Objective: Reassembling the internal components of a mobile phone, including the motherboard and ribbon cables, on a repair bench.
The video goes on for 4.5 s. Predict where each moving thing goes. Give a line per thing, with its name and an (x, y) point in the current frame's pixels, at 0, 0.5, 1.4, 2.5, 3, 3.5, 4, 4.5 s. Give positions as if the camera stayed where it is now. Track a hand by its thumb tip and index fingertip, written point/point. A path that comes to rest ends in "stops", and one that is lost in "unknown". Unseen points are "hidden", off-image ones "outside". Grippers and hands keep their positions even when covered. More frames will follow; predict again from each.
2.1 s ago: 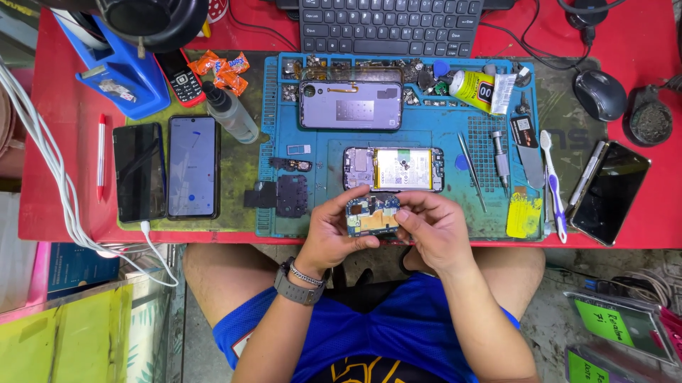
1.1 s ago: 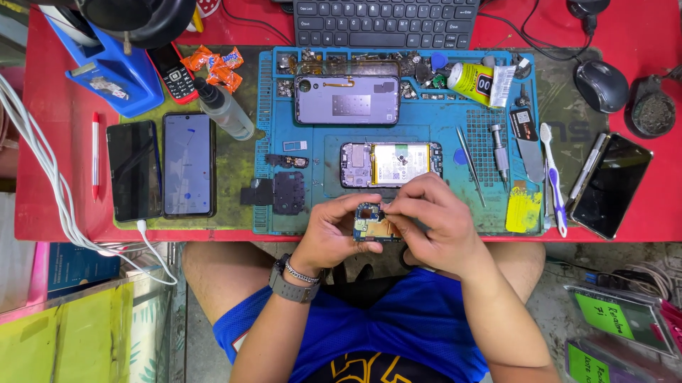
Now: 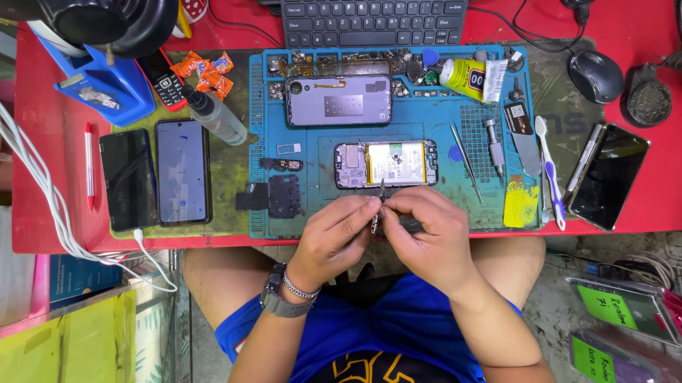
blue motherboard with copper shielding: (378, 211) (378, 196) (379, 193) (374, 189) (367, 195) (364, 203) (364, 203) (343, 190)
small black camera module: hidden hidden hidden (382, 173) (412, 177) (423, 179) (403, 180) (432, 152)
left hand: (369, 215)/(382, 204) (369, 201)/(385, 185) (370, 200)/(380, 177) (370, 199)/(371, 180) (383, 219)/(341, 173) (381, 229)/(341, 178) (380, 228)/(342, 177) (356, 206)/(328, 167)
right hand: (383, 205)/(382, 206) (384, 187)/(382, 192) (387, 185)/(385, 187) (383, 181)/(380, 185) (413, 189)/(412, 191) (427, 186)/(432, 186) (415, 184)/(410, 183) (441, 156)/(435, 159)

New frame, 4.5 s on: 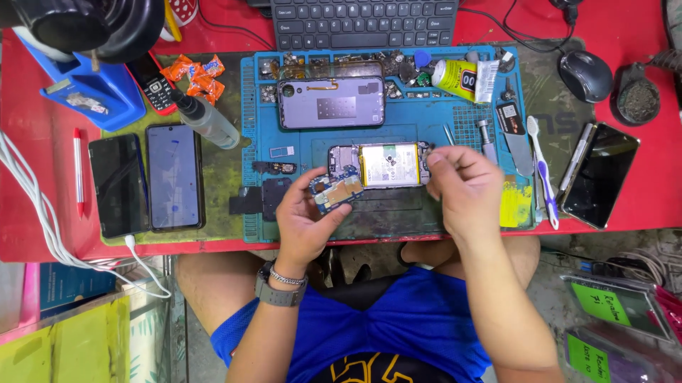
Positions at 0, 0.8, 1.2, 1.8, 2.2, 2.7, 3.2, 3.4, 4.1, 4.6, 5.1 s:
blue motherboard with copper shielding: (337, 191) (343, 194) (343, 196) (344, 195) (345, 197) (368, 211) (385, 209) (381, 207) (390, 188) (363, 191) (343, 190)
small black camera module: (425, 152) (390, 161) stops
left hand: (351, 207)/(321, 168) (354, 213)/(332, 168) (356, 214)/(332, 170) (355, 214)/(332, 169) (356, 216)/(336, 171) (375, 237)/(363, 180) (386, 225)/(381, 180) (382, 224)/(391, 181) (372, 219)/(368, 164) (356, 210)/(345, 171) (337, 209)/(320, 174)
right hand: (434, 156)/(428, 159) (400, 179)/(397, 181) (388, 174)/(387, 169) (399, 185)/(388, 179) (401, 188)/(393, 178) (381, 235)/(390, 182) (399, 228)/(392, 183) (401, 217)/(399, 190) (415, 195)/(415, 179) (400, 200)/(397, 184) (368, 203)/(367, 202)

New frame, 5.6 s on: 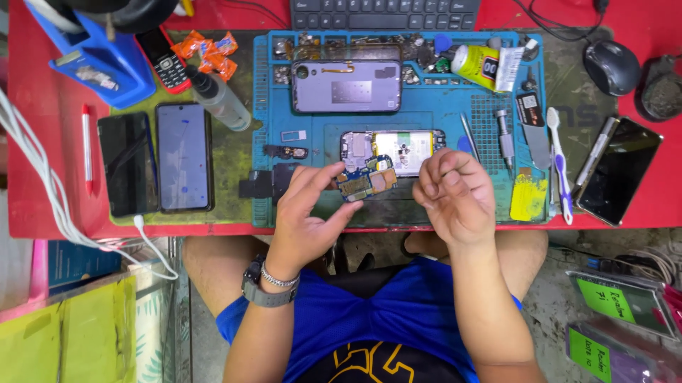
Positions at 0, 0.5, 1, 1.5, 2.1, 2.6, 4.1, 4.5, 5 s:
blue motherboard with copper shielding: (367, 181) (392, 191) (392, 188) (385, 192) (391, 188) (392, 189) (390, 178) (395, 183) (397, 190)
left hand: (358, 202)/(342, 161) (379, 206)/(381, 170) (375, 204)/(378, 169) (374, 210)/(372, 175) (377, 204)/(376, 165) (375, 204)/(372, 165) (368, 206)/(351, 153) (371, 200)/(367, 162) (375, 205)/(376, 171)
right hand: (443, 174)/(443, 172) (422, 169)/(422, 171) (432, 164)/(429, 165) (424, 154)/(420, 154) (405, 207)/(413, 163) (398, 210)/(410, 164) (404, 189)/(405, 159) (414, 194)/(408, 161) (413, 204)/(409, 170)

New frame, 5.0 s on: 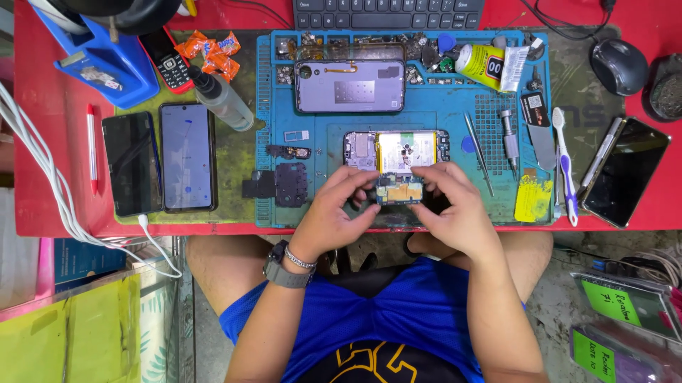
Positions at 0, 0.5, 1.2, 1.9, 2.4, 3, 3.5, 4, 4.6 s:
blue motherboard with copper shielding: (400, 190) (419, 197) (392, 153) (332, 155) (404, 144) (427, 134) (417, 154) (400, 148) (400, 148)
open phone chassis with battery: (396, 152) (396, 152) (397, 154) (395, 162) (398, 160) (399, 159) (398, 158) (398, 157) (381, 152)
left hand: (377, 206)/(379, 172) (381, 221)/(389, 183) (365, 184)/(343, 155) (330, 181)/(299, 155) (372, 165)/(366, 127) (391, 166)/(371, 132) (398, 180)/(371, 156) (383, 187)/(361, 165) (342, 162)/(333, 153)
right hand: (416, 205)/(412, 170) (418, 211)/(412, 181) (423, 186)/(441, 130) (415, 193)/(437, 142) (419, 186)/(437, 138) (419, 188)/(439, 138) (419, 188)/(437, 139) (426, 190)/(442, 138) (405, 188)/(429, 141)

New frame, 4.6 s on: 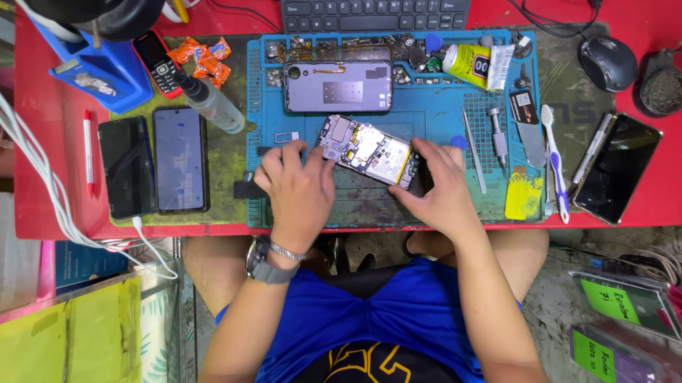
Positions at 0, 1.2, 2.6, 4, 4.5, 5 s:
metal tweezers: (474, 152) (430, 181) (431, 178) (430, 184) (422, 186) (413, 188)
left hand: (329, 162)/(320, 153) (417, 215)/(415, 172) (414, 212)/(413, 165) (406, 195)/(404, 157) (403, 194)/(406, 157) (400, 196)/(404, 157)
right hand: (393, 187)/(415, 140) (439, 197)/(443, 193) (434, 190)/(439, 196) (428, 201)/(431, 204) (414, 201)/(418, 211) (405, 198)/(409, 209)

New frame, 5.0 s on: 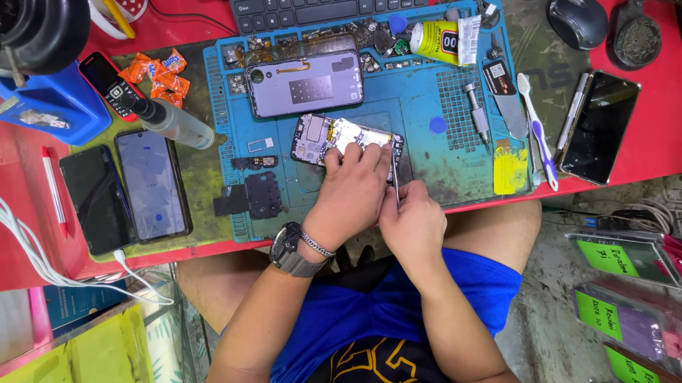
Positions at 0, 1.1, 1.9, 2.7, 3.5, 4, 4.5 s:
metal tweezers: (396, 185) (413, 185) (403, 192) (400, 192) (436, 173) (441, 148) (442, 157)
small charging port sub-board: (393, 159) (393, 159) (393, 159) (393, 159) (399, 151) (402, 142) (363, 176)
left hand: (387, 189)/(386, 149) (391, 185)/(387, 150) (395, 183)/(387, 151) (396, 180)/(388, 152) (392, 163)/(393, 160) (389, 146)/(391, 147) (341, 174)/(348, 180)
right hand: (393, 189)/(399, 200) (412, 203)/(412, 205) (404, 208)/(408, 208) (400, 207)/(404, 210) (435, 187)/(439, 187) (442, 157)/(450, 147) (370, 181)/(382, 162)

